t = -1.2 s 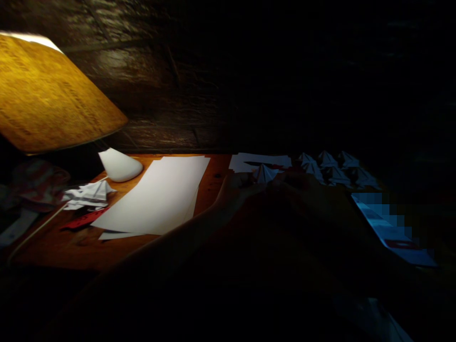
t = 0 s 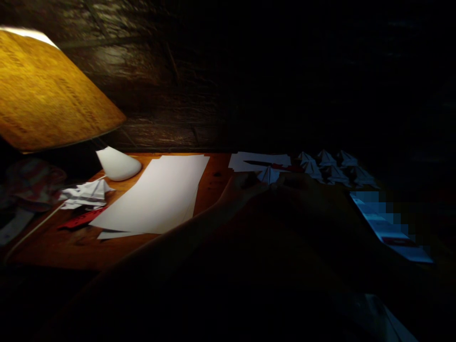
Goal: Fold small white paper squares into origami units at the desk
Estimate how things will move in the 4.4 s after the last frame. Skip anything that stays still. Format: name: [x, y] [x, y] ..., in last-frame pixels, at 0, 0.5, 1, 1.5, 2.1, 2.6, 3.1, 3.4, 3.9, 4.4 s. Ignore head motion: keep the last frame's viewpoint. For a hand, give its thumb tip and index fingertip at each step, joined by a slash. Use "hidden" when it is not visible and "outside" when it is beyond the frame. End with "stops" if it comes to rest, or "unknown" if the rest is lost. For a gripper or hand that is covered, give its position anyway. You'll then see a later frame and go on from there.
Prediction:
white folded origami piece: [269, 176] [266, 183] [268, 192] [268, 211] [265, 223] [265, 220] [265, 227] [266, 229] [266, 231] [266, 234]
left hand: [270, 184]/[267, 184] [272, 186]/[268, 188] [274, 198]/[267, 199] [270, 219]/[265, 216] [263, 232]/[259, 227] [264, 231]/[261, 225] [265, 237]/[262, 230] [264, 241]/[262, 234] [267, 240]/[262, 234] [268, 239]/[262, 234]
right hand: [271, 185]/[280, 194] [271, 183]/[274, 193] [272, 189]/[279, 195] [278, 200]/[275, 196] [278, 215]/[273, 215] [275, 213]/[272, 207] [270, 218]/[276, 224] [269, 221]/[275, 227] [269, 224]/[277, 227] [262, 225]/[274, 229]

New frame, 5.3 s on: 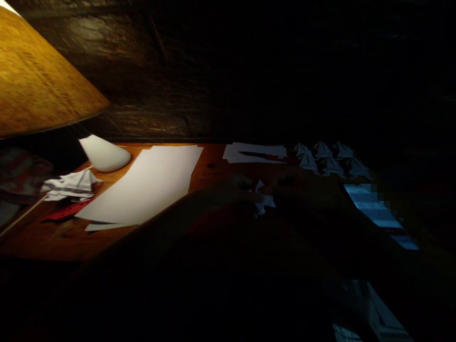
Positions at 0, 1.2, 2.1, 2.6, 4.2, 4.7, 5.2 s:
white folded origami piece: [264, 199] [261, 173] [265, 176] [261, 172] [258, 185] stops
left hand: [265, 201]/[260, 198] [259, 171]/[259, 170] [254, 176]/[256, 174] [255, 172]/[256, 170] [256, 192]/[257, 177] [255, 187]/[260, 175] [233, 166]/[237, 160]
right hand: [261, 191]/[272, 198] [267, 169]/[273, 178] unknown

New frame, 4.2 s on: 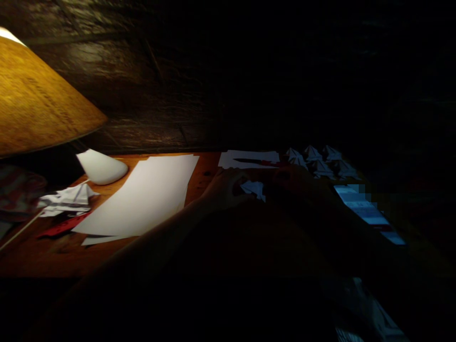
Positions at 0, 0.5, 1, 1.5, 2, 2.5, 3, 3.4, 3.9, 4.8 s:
left hand: [252, 198]/[251, 182] [250, 193]/[254, 180] [229, 173]/[232, 167] [216, 164]/[218, 162] [216, 164]/[219, 163] [217, 164]/[219, 163] [217, 165]/[219, 163] [217, 165]/[219, 164] [218, 166]/[220, 164] [249, 199]/[264, 180]
right hand: [275, 180]/[273, 181] [274, 184]/[266, 185] [278, 192]/[265, 194] [274, 195]/[255, 189] [281, 204]/[266, 196] [280, 202]/[270, 199] [281, 201]/[269, 197] [280, 202]/[265, 195] [282, 202]/[262, 189] [278, 199]/[266, 182]

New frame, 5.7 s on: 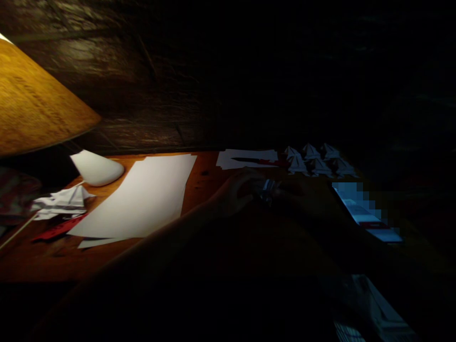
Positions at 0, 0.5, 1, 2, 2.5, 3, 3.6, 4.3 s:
left hand: [253, 196]/[266, 180] [263, 204]/[272, 184] [261, 199]/[270, 172] [263, 195]/[268, 193] [269, 202]/[270, 196] [261, 194]/[269, 187] [262, 195]/[264, 192] [259, 185]/[258, 189]
right hand: [272, 192]/[270, 197] [272, 197]/[267, 195] [271, 197]/[268, 194] [274, 199]/[268, 193] [276, 196]/[272, 197] [268, 201]/[266, 197] [272, 192]/[277, 197] [269, 194]/[270, 198]

